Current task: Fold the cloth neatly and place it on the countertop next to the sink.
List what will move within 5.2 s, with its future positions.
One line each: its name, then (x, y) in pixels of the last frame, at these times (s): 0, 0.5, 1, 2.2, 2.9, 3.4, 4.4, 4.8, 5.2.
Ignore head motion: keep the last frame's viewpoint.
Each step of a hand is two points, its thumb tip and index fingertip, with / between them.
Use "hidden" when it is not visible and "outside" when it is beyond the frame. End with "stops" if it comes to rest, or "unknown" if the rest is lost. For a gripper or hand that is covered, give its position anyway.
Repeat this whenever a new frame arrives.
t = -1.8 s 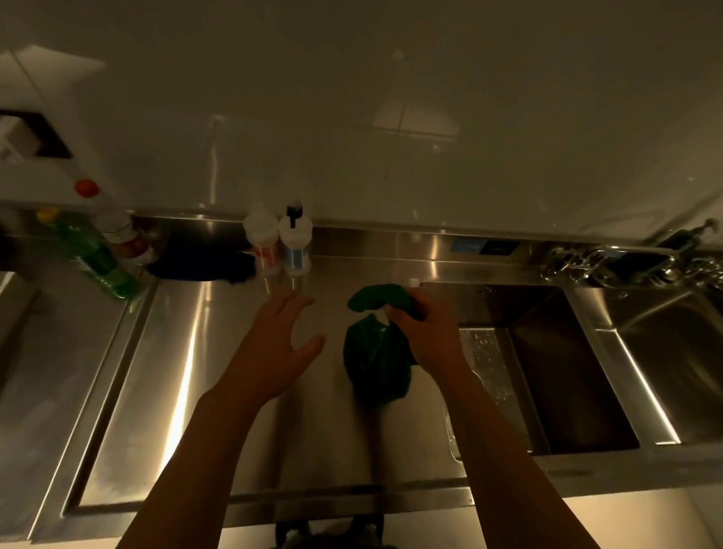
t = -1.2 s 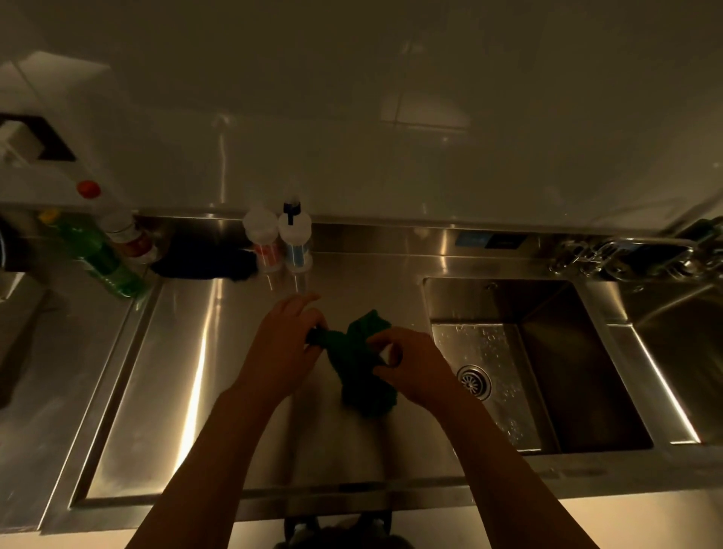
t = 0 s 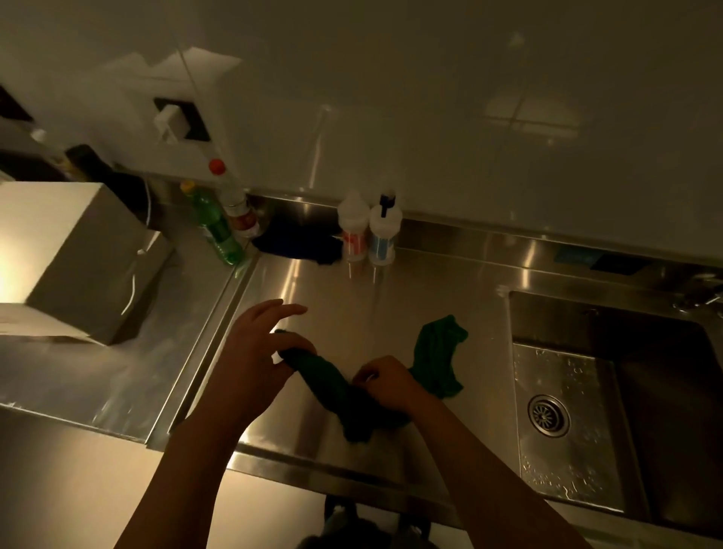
green cloth: (367, 398) (413, 337) (420, 410) (425, 399) (424, 369) (420, 370) (436, 376) (438, 380) (437, 385)
left hand: (301, 365)/(313, 353) (331, 315)/(331, 306) (354, 476)/(361, 465) (421, 308)/(416, 303) (408, 267)/(410, 256) (377, 332)/(382, 322) (396, 430)/(409, 413) (406, 352)/(409, 325) (413, 309)/(417, 283)
right hand: (357, 383)/(354, 383) (506, 299)/(513, 291) (461, 522)/(468, 492) (479, 320)/(478, 319) (484, 256)/(496, 243) (445, 359)/(448, 356) (491, 429)/(498, 423) (459, 364)/(473, 341) (459, 315)/(473, 291)

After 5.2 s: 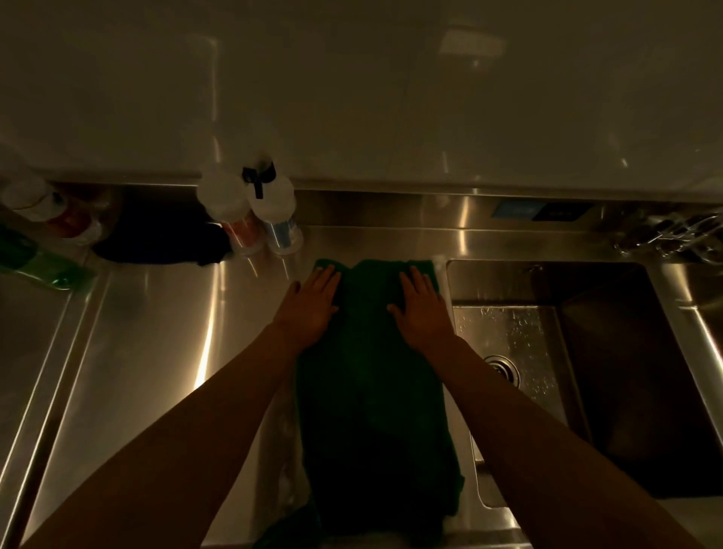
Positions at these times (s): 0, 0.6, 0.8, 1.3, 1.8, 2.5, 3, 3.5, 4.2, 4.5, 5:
green cloth: (375, 396) (370, 385) (366, 387) (371, 391) (365, 395) (366, 388) (367, 382) (363, 387) (371, 336) (370, 333) (363, 332)
left hand: (335, 306)/(335, 271) (329, 330)/(328, 293) (321, 444)/(329, 411) (295, 523)/(304, 482) outside/(306, 545) (295, 505)/(301, 498) (257, 472)/(269, 472) (234, 405)/(257, 391) (303, 287)/(308, 256) (310, 270)/(310, 236) (281, 337)/(280, 311)
right hand: (391, 304)/(404, 271) (398, 337)/(408, 300) (388, 439)/(388, 393) (412, 541)/(410, 498) (407, 547)/(406, 524) (449, 467)/(440, 460) (438, 443)/(433, 427) (470, 400)/(460, 388) (449, 253)/(442, 250) (443, 239)/(437, 239) (423, 350)/(429, 326)

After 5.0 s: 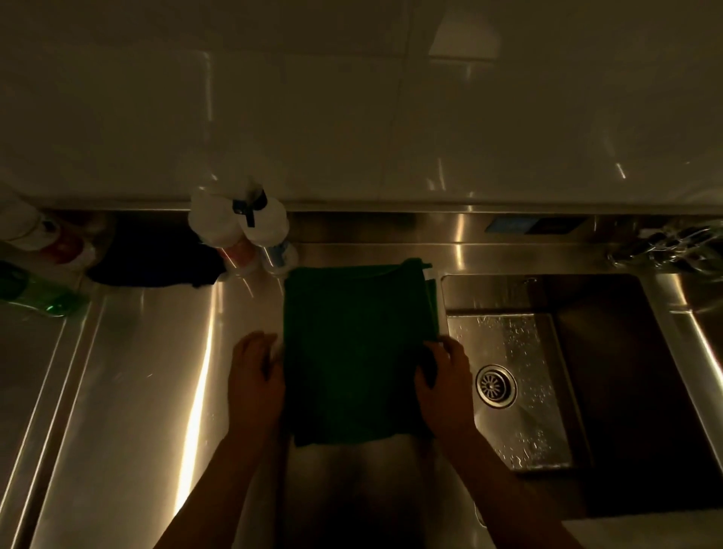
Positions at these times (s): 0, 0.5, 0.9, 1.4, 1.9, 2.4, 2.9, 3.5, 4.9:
green cloth: (358, 353) (362, 356) (365, 361) (363, 387) (359, 460) (362, 460) (361, 459) (365, 453) (351, 404)
left hand: (277, 361)/(275, 335) (300, 446)/(294, 434) (289, 438)/(288, 434) (260, 467)/(267, 458) outside (288, 405)/(293, 372) (272, 367)/(283, 361) (277, 336)/(287, 334) (257, 345)/(260, 338)
right hand: (418, 369)/(424, 345) (431, 428)/(440, 417) (455, 422)/(458, 418) (466, 448)/(469, 446) (458, 536)/(464, 539) (429, 379)/(431, 361) (424, 359)/(425, 354) (438, 345)/(439, 342) (439, 350)/(437, 343)

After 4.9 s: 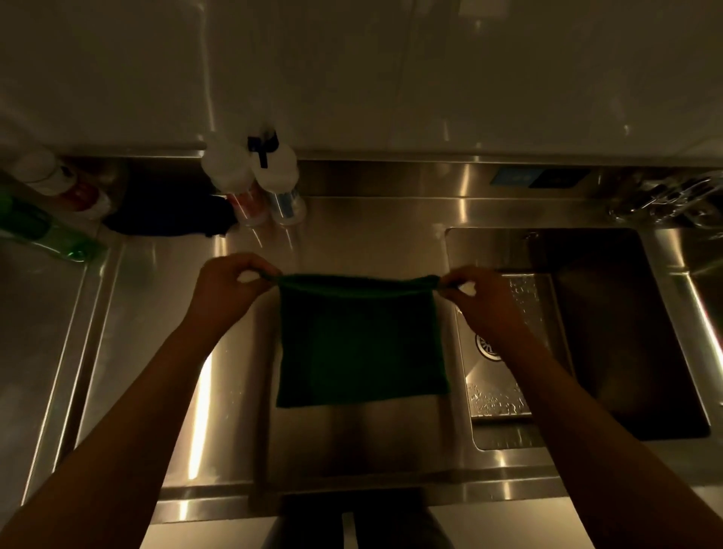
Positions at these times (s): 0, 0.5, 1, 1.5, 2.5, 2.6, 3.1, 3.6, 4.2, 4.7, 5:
green cloth: (360, 337) (360, 362) (358, 363) (358, 362) (347, 340) (349, 339) (363, 373) (364, 369) (363, 364) (365, 361) (366, 372)
left hand: (272, 282)/(275, 275) (270, 408)/(276, 403) (293, 421)/(299, 400) (297, 354)/(301, 327) (298, 401)/(301, 364) (302, 393)/(313, 359) (327, 474)/(338, 425) (352, 507)/(352, 467) (331, 482)/(342, 449) (338, 429)/(348, 409) (326, 450)/(343, 425)
right hand: (443, 291)/(441, 284) (449, 391)/(444, 384) (431, 385)/(422, 359) (396, 371)/(415, 335) (326, 394)/(347, 350) (335, 409)/(352, 365) (405, 436)/(394, 391) (410, 455)/(403, 435) (399, 429)/(399, 419) (386, 442)/(384, 417) (430, 463)/(413, 436)

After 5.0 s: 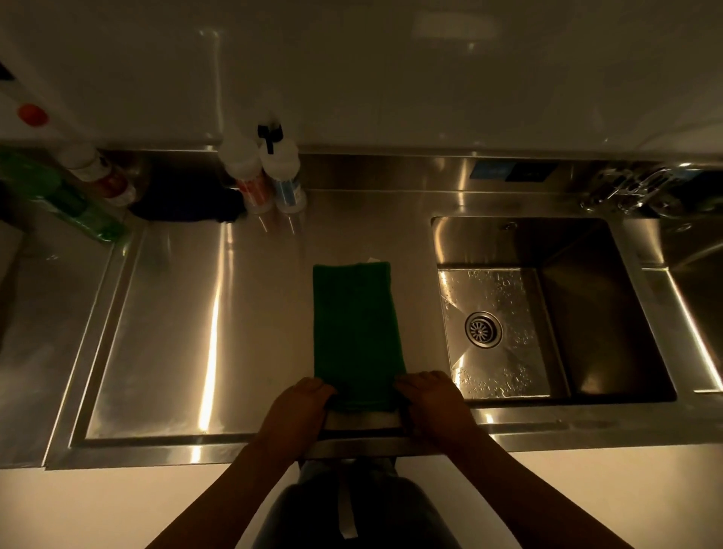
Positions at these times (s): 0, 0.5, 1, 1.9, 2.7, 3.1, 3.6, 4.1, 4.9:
green cloth: (357, 336) (356, 332) (358, 353) (350, 337) (352, 340) (322, 337) (208, 277) (164, 205) (174, 197)
left hand: (320, 402)/(335, 383) (327, 402)/(335, 384) (324, 434)/(343, 414) (306, 330)/(316, 317) (325, 331)/(322, 314) (291, 332)/(288, 323) (183, 278)/(178, 266) (142, 199)/(137, 185) (166, 199)/(162, 178)
right hand: (414, 417)/(398, 393) (367, 406)/(363, 379) (406, 440)/(395, 422) (388, 317)/(380, 308) (371, 326)/(371, 311) (342, 320)/(344, 312) (243, 273)/(237, 260) (195, 200)/(197, 190) (195, 202)/(201, 180)

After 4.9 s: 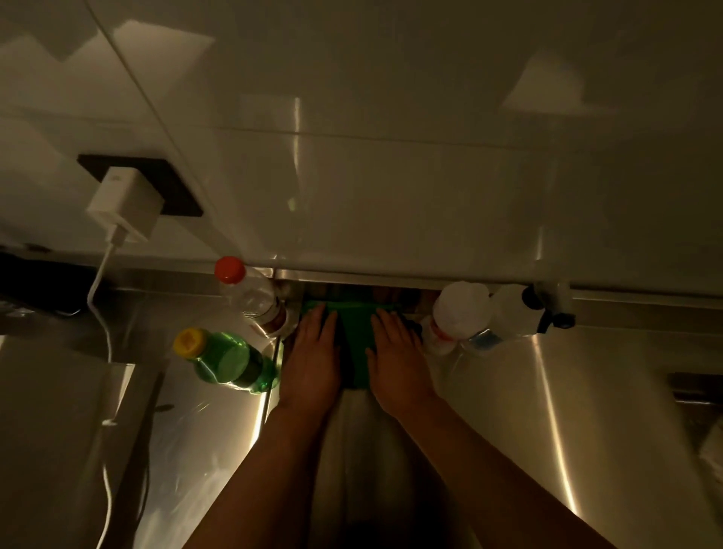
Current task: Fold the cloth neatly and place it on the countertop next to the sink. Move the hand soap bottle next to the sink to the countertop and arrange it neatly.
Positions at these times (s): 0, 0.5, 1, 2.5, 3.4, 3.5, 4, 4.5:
green cloth: (354, 344) (361, 348) (377, 376) hidden hidden hidden hidden hidden
left hand: (336, 340)/(329, 309) (340, 352)/(338, 316) (408, 419)/(390, 359) unknown
right hand: (372, 345)/(375, 311) (380, 364)/(385, 322) (503, 452)/(517, 395) unknown

